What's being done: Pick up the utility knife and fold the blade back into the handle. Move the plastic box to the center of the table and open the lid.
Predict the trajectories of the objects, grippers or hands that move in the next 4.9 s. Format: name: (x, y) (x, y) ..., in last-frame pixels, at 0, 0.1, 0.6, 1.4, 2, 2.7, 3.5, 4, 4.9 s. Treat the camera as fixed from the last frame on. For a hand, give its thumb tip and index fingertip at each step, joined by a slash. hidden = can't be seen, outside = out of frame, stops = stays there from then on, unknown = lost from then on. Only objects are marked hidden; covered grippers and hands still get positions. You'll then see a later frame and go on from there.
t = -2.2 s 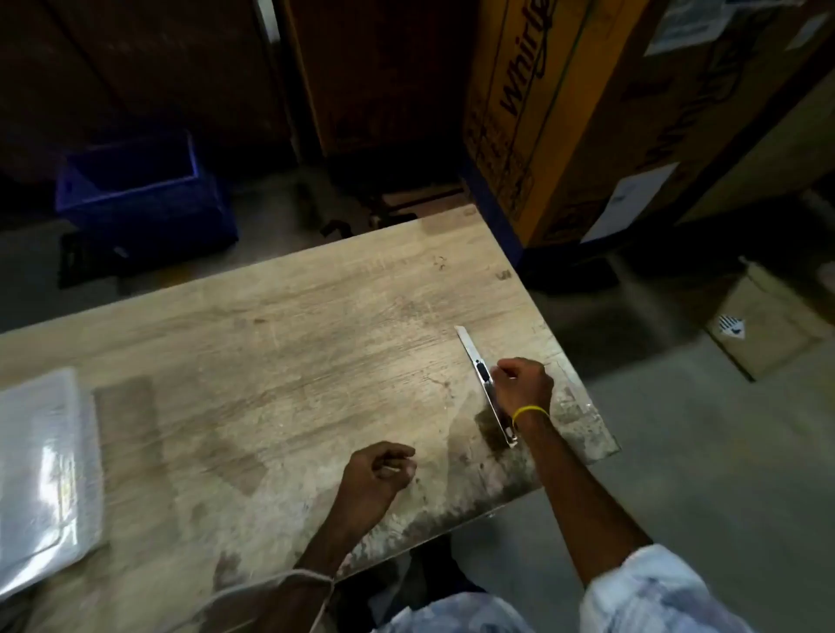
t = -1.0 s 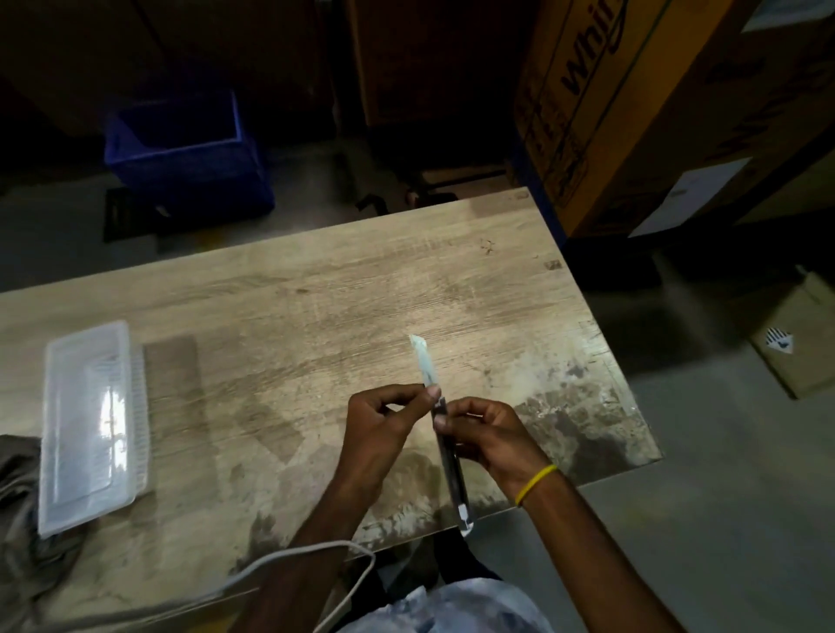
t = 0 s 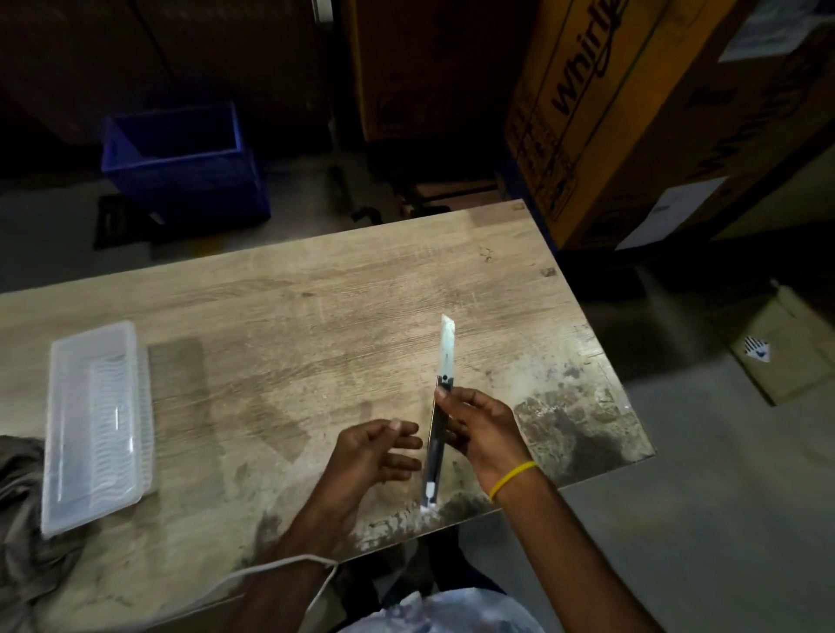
silver and black utility knife: (437, 435) (435, 422) (425, 407) (415, 407) (397, 435) (398, 446) (426, 421) (451, 423) (440, 440)
clear plastic box with wavy white insert: (104, 432) (104, 432) (104, 432) (104, 432) (104, 432) (104, 432) (104, 432) (104, 432) (279, 410)
clear plastic lid: (93, 426) (93, 426) (93, 426) (93, 426) (93, 426) (93, 426) (93, 426) (93, 426) (276, 405)
left hand: (399, 423)/(416, 432) (411, 440)/(427, 444) (416, 441)/(427, 424) (409, 437)/(421, 418) (380, 433)/(360, 412) (351, 451)/(349, 435) (335, 430)/(311, 401) (176, 452)/(119, 444) (278, 487)/(255, 467)
right hand: (433, 398)/(436, 399) (433, 384)/(436, 385) (429, 355)/(430, 363) (408, 426)/(409, 417) (418, 442)/(416, 438) (425, 447)/(432, 430) (444, 431)/(448, 426) (465, 431)/(472, 435) (407, 469)/(408, 463)

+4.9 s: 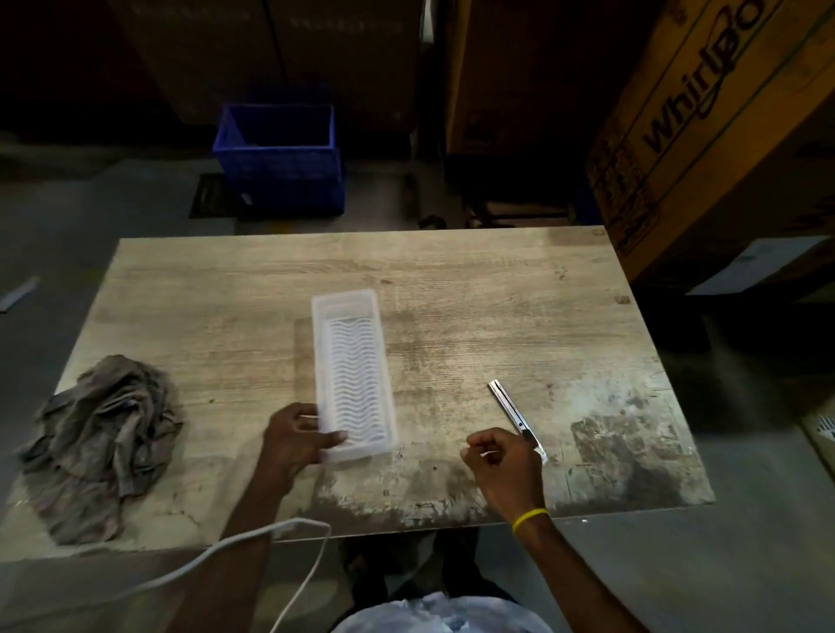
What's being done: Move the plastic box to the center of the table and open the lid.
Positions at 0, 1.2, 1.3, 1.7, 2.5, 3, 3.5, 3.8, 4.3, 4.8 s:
clear plastic box with wavy white insert: (354, 378) (393, 390) (390, 385) (403, 384) (409, 407) (434, 445) (424, 441) (415, 424) (380, 365) (395, 380)
clear plastic lid: (352, 373) (408, 377) (406, 371) (417, 372) (408, 391) (468, 450) (457, 446) (443, 423) (398, 356) (390, 375)
left hand: (345, 446)/(326, 424) (408, 389)/(436, 404) (411, 389)/(436, 403) (413, 385)/(443, 403) (365, 387)/(436, 410) (490, 512)/(441, 417) (490, 512)/(434, 410) (477, 487)/(430, 400) (364, 365)/(410, 367) (396, 393)/(422, 388)
right hand: (466, 456)/(469, 450) (417, 447)/(428, 415) (418, 441)/(430, 409) (414, 437)/(425, 409) (444, 460)/(438, 433) (434, 358)/(448, 338) (420, 317)/(437, 356) (408, 308)/(417, 322) (426, 370)/(439, 376) (417, 383)/(439, 374)

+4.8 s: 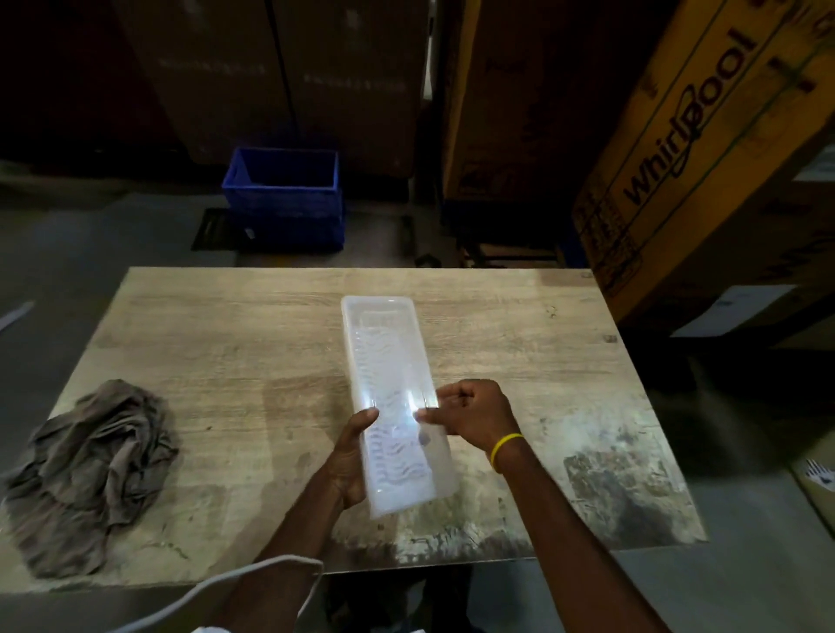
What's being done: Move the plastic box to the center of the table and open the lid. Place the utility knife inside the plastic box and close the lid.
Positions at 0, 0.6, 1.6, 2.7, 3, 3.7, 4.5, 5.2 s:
clear plastic box with wavy white insert: (397, 407) (399, 451) (414, 422) stops
clear plastic lid: (394, 401) (404, 447) (414, 415) (435, 394) (491, 391) (317, 420) stops
left hand: (397, 420)/(421, 418) (392, 476)/(413, 463) (402, 418)/(384, 459) (374, 407)/(399, 415) (372, 410)/(378, 408) (284, 429)/(274, 422) (300, 425)/(294, 417) (388, 427)/(384, 407)
right hand: (417, 412)/(437, 404) (457, 384)/(471, 363) (426, 457)/(457, 416) (416, 455)/(437, 396) (477, 439)/(489, 387) (415, 470)/(413, 454) (512, 463)/(511, 450) (502, 459)/(509, 463)

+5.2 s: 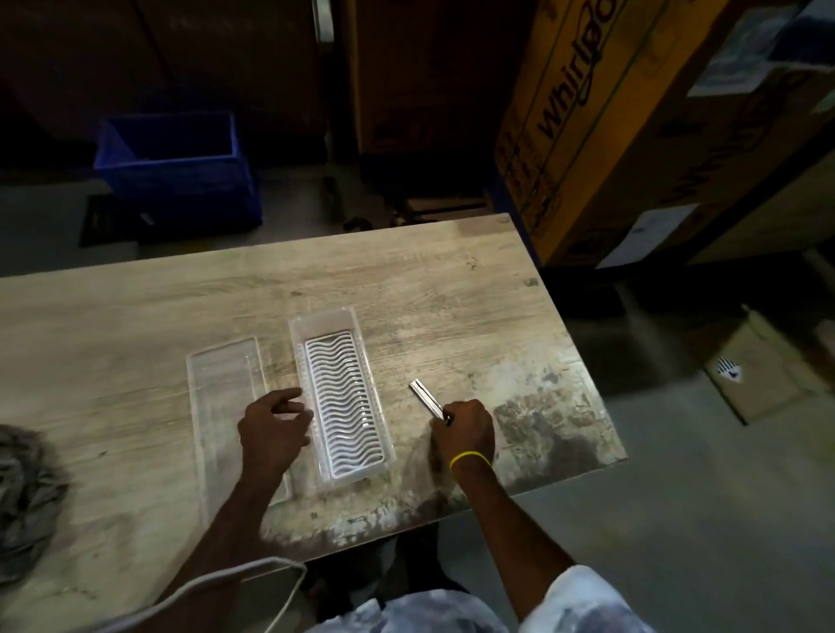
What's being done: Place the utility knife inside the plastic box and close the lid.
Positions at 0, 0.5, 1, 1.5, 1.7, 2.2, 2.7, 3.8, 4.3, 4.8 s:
silver and black utility knife: (441, 414) (438, 421) (347, 395) (337, 404) (336, 401) (341, 407) (341, 407) (341, 407) (338, 404) (345, 431)
clear plastic box with wavy white insert: (341, 398) (341, 398) (341, 398) (341, 398) (341, 398) (341, 398) (341, 398) (341, 398) (340, 395) (345, 421)
clear plastic lid: (232, 424) (232, 424) (232, 424) (232, 424) (232, 424) (232, 424) (226, 424) (343, 393) (341, 387) (344, 416)
left hand: (307, 415)/(301, 395) (308, 414)/(303, 397) (304, 418)/(303, 401) (308, 419)/(304, 401) (307, 417)/(302, 401) (280, 438)/(272, 442) (264, 450)/(258, 446) (335, 455)/(311, 435) (326, 441)/(303, 420) (322, 459)/(313, 447)
right hand: (432, 423)/(441, 425) (430, 426)/(442, 424) (338, 405)/(353, 391) (345, 415)/(349, 401) (345, 411)/(347, 401) (335, 441)/(332, 438) (324, 471)/(321, 467) (385, 435)/(387, 400) (377, 418)/(381, 386) (370, 442)/(382, 429)

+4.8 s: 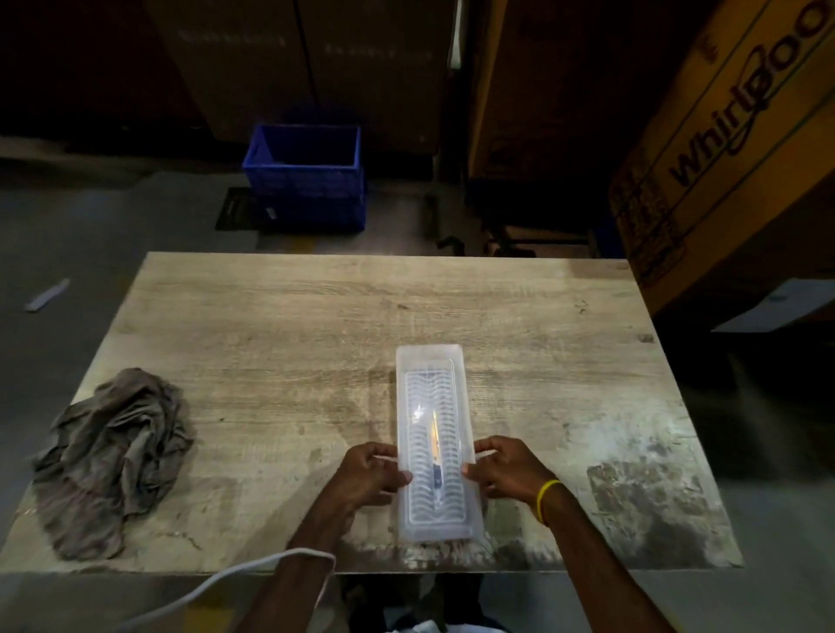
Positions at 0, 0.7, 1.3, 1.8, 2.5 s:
silver and black utility knife: (434, 454) (435, 452) (436, 451) (434, 453) (432, 420)
clear plastic box with wavy white insert: (436, 444) (435, 436) (436, 436) (435, 438) (432, 405)
clear plastic lid: (434, 439) (436, 437) (436, 436) (435, 433) (432, 398)
left hand: (411, 477)/(401, 462) (398, 344)/(408, 364) (400, 365)/(395, 375) (424, 531)/(420, 548) (405, 472)/(411, 482)
right hand: (459, 472)/(470, 461) (456, 346)/(462, 370) (466, 363)/(470, 371) (466, 524)/(472, 545) (461, 467)/(456, 486)

